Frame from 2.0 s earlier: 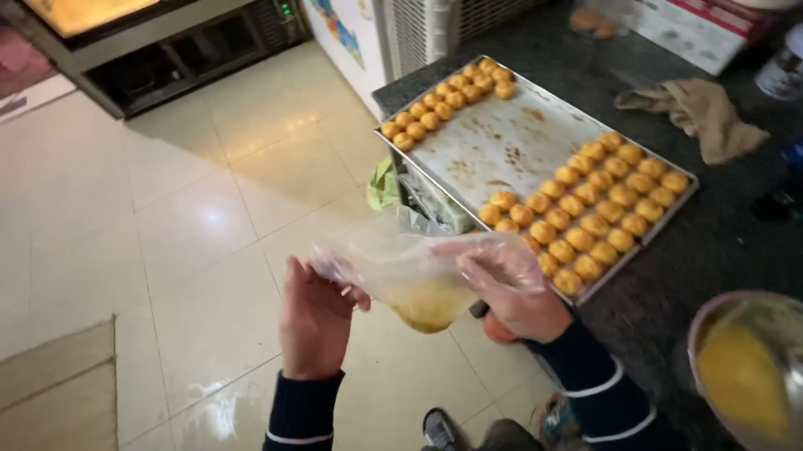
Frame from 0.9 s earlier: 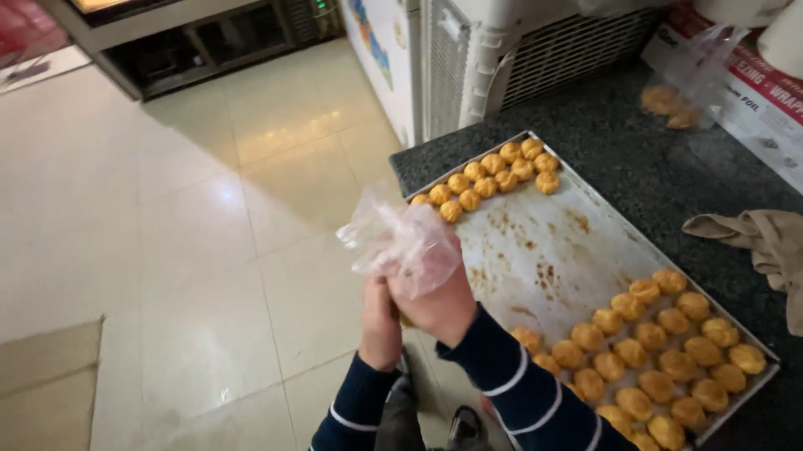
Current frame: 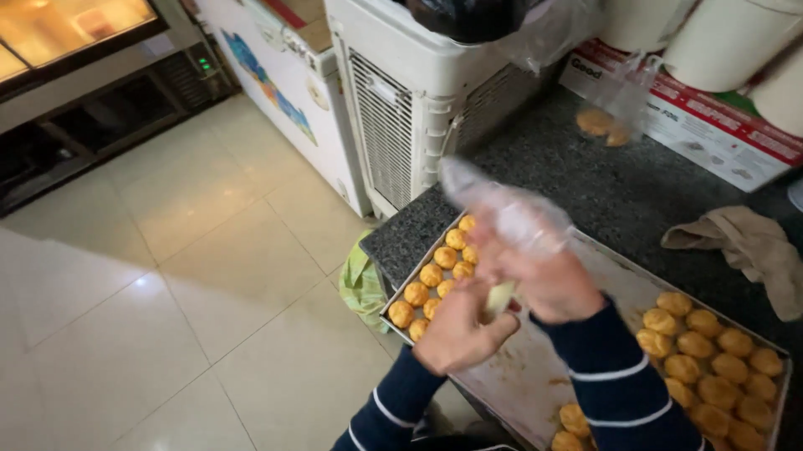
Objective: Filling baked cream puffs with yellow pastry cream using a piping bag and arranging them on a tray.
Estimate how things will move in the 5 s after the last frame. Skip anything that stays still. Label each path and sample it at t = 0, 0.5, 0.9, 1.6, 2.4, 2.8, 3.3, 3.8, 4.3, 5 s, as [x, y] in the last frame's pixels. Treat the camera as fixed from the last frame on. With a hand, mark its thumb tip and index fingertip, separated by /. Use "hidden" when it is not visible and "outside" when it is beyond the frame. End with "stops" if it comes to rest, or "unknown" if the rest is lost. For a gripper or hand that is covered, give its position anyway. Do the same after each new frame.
clear piping bag of yellow cream: [499, 298] [502, 381] [479, 347] [396, 306] [426, 299] [428, 309] [433, 317] [408, 292] [405, 288] [422, 299]
golden cream puff: [533, 232] [533, 232] [533, 232] [533, 232] [533, 232] [533, 232] [533, 232] [533, 232] [532, 229] [540, 303]
left hand: [512, 316]/[509, 312] [508, 327]/[531, 313] [479, 335]/[485, 338] [325, 261]/[356, 298] [370, 246]/[390, 283] [368, 258]/[393, 293] [365, 256]/[385, 297] [336, 246]/[368, 268] [339, 243]/[366, 272] [353, 250]/[382, 284]
right hand: [485, 253]/[487, 253] [492, 317]/[460, 305] [471, 341]/[483, 330] [461, 320]/[451, 307] [486, 311]/[484, 310] [499, 317]/[492, 321] [502, 336]/[508, 333] [543, 262]/[559, 247] [523, 238]/[537, 220] [557, 312]/[532, 287]

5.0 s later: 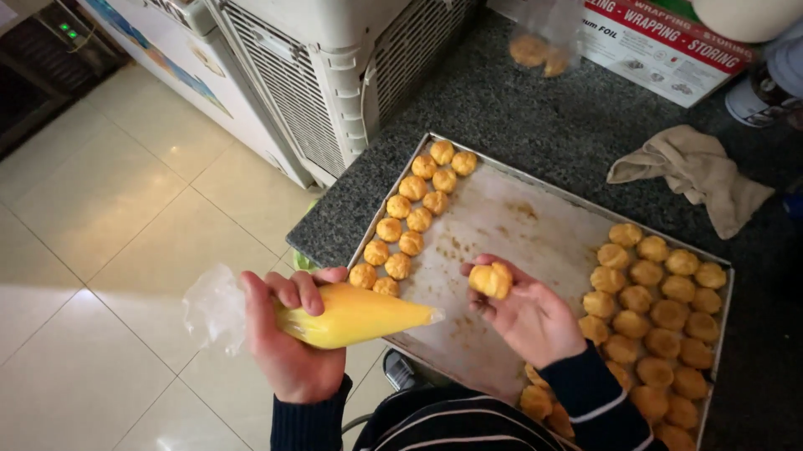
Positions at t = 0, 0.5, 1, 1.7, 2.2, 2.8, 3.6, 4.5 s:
clear piping bag of yellow cream: [348, 316] [370, 353] [407, 367] [414, 377] [415, 384] [383, 378] [371, 367] [259, 372]
golden cream puff: [491, 279] [474, 319] [468, 326] [461, 332] [460, 334] [477, 324] [552, 343] [541, 355]
left hand: [247, 275]/[293, 310] [254, 341]/[322, 361] [360, 409]/[396, 405] [402, 426]/[412, 405] [386, 439]/[404, 426] [275, 373]/[344, 390] [255, 322]/[305, 356] [117, 373]/[181, 378]
right hand: [510, 286]/[480, 262] [495, 315]/[457, 283] [492, 319]/[455, 302] [491, 325]/[449, 306] [489, 328]/[448, 308] [499, 323]/[462, 294] [543, 352]/[548, 329] [394, 330]/[365, 303]

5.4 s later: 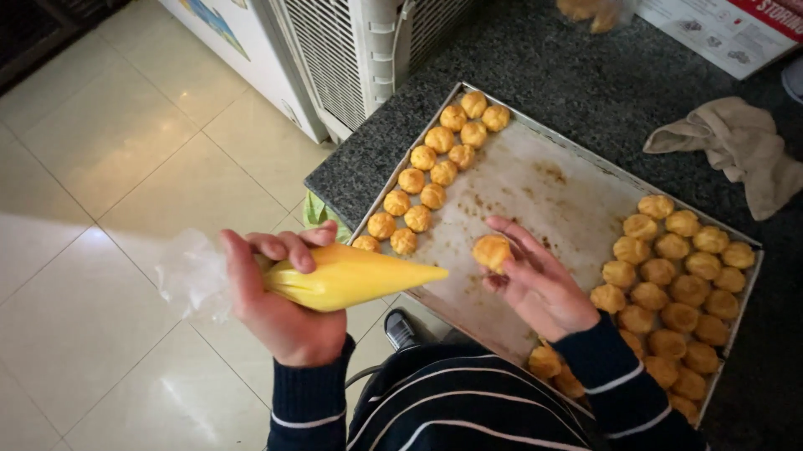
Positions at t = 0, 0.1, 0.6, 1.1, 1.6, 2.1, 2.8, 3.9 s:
clear piping bag of yellow cream: [341, 277] [357, 279] [398, 297] [436, 308] [461, 306] [460, 309] [464, 313] [409, 286]
golden cream puff: [492, 252] [497, 261] [501, 275] [496, 284] [491, 284] [490, 286] [494, 287] [578, 283]
left hand: [225, 236]/[277, 264] [243, 233]/[295, 263] [282, 270]/[350, 288] [364, 307]/[408, 319] [448, 339]/[445, 337] [434, 329]/[438, 343] [407, 313]/[427, 347] [318, 259]/[362, 278]
right hand: [504, 264]/[487, 225] [512, 269]/[488, 232] [511, 285]/[475, 248] [506, 289]/[473, 265] [510, 290]/[474, 267] [508, 289]/[472, 265] [508, 291]/[468, 265] [570, 286]/[585, 267]

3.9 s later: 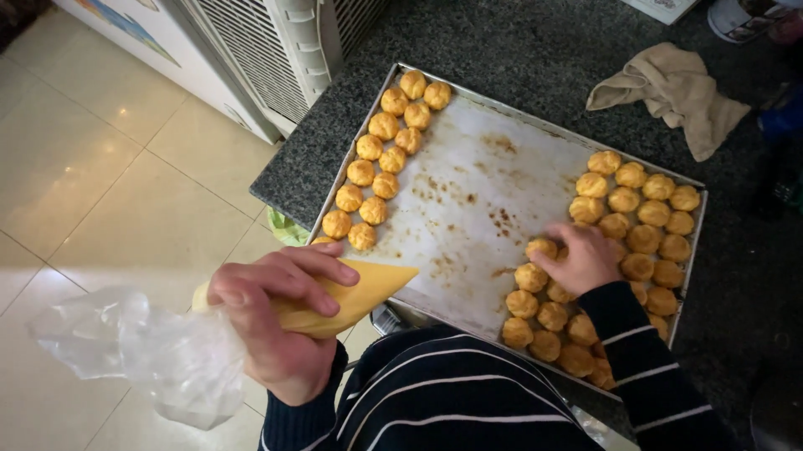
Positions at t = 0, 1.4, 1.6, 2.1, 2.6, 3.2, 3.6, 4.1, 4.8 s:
clear piping bag of yellow cream: [345, 296] [253, 296] [280, 289] [322, 297] [331, 304] [388, 307] [395, 305] [396, 306] [333, 297]
golden cream puff: [363, 236] [417, 232] [435, 237] [441, 254] [437, 258] [437, 270] [431, 272] [431, 269] [554, 209]
left hand: [232, 287]/[295, 295] [85, 320]/[170, 293] [118, 299]/[202, 280] [162, 303]/[256, 288] [174, 321]/[270, 296] [326, 373]/[397, 339] [338, 371]/[392, 355] [327, 372]/[390, 356] [177, 326]/[260, 296]
right hand: [536, 253]/[548, 231] [434, 238]/[414, 215] [455, 238]/[425, 214] [467, 250]/[431, 236] [467, 249]/[425, 233] [472, 258]/[432, 253] [471, 255]/[425, 249] [471, 254]/[426, 246] [542, 222]/[558, 201]

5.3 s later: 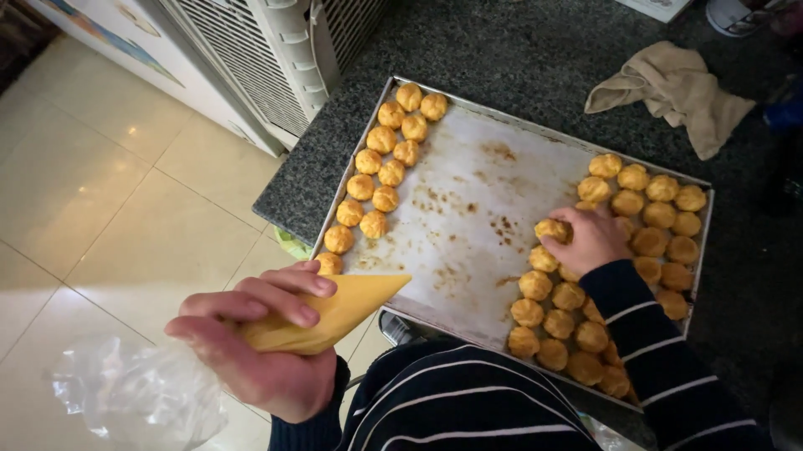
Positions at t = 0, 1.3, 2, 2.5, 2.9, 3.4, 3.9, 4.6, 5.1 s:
clear piping bag of yellow cream: [324, 313] [252, 329] [331, 335] [383, 331] [384, 335] [390, 333] [328, 311] [319, 293] [237, 314]
golden cream puff: [374, 224] [405, 229] [443, 275] [441, 286] [440, 287] [440, 286] [504, 226] [561, 204] [557, 207]
left hand: [178, 336]/[254, 310] [75, 361]/[164, 327] [178, 372]/[271, 331] [339, 410]/[392, 375] [332, 397]/[375, 370] [323, 388]/[381, 374] [167, 342]/[244, 299] [159, 315]/[229, 279] [54, 367]/[123, 313]
right hand: [545, 237]/[552, 218] [412, 240]/[403, 214] [467, 268]/[425, 257] [465, 276]/[427, 265] [462, 276]/[424, 265] [463, 276]/[423, 265] [504, 240]/[506, 212] [546, 201]/[560, 184] [382, 216]/[396, 187]

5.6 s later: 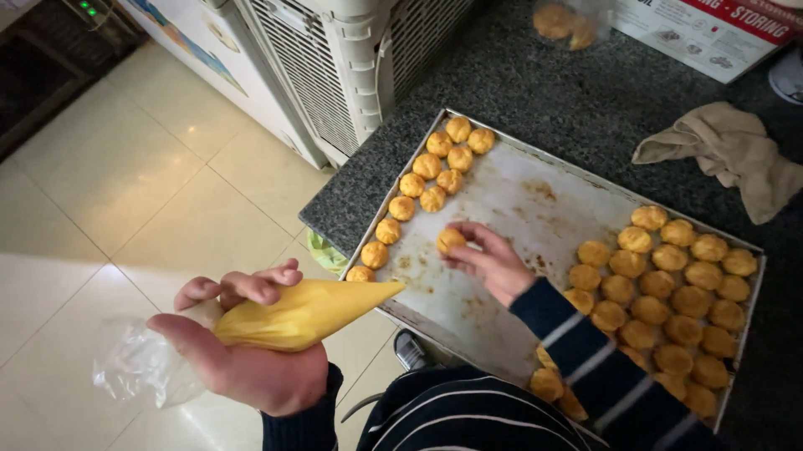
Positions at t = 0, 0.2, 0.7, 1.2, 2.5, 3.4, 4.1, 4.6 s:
clear piping bag of yellow cream: [299, 314] [326, 311] [389, 329] [411, 350] [406, 349] [371, 302] [303, 303] [299, 309]
golden cream puff: [450, 242] [472, 265] [480, 296] [475, 301] [474, 300] [612, 227] stops
left hand: [158, 324]/[218, 291] [186, 313]/[245, 279] [254, 345]/[328, 310] [357, 399]/[426, 363] [331, 385]/[403, 344] [241, 299]/[294, 266] [150, 324]/[215, 280] [149, 324]/[216, 286]
right hand: [452, 251]/[447, 229] [485, 273]/[462, 247] [499, 297]/[460, 274] [501, 299]/[464, 294] [492, 300]/[455, 279] [600, 233]/[610, 215] [434, 217]/[453, 194] [441, 213]/[449, 190]

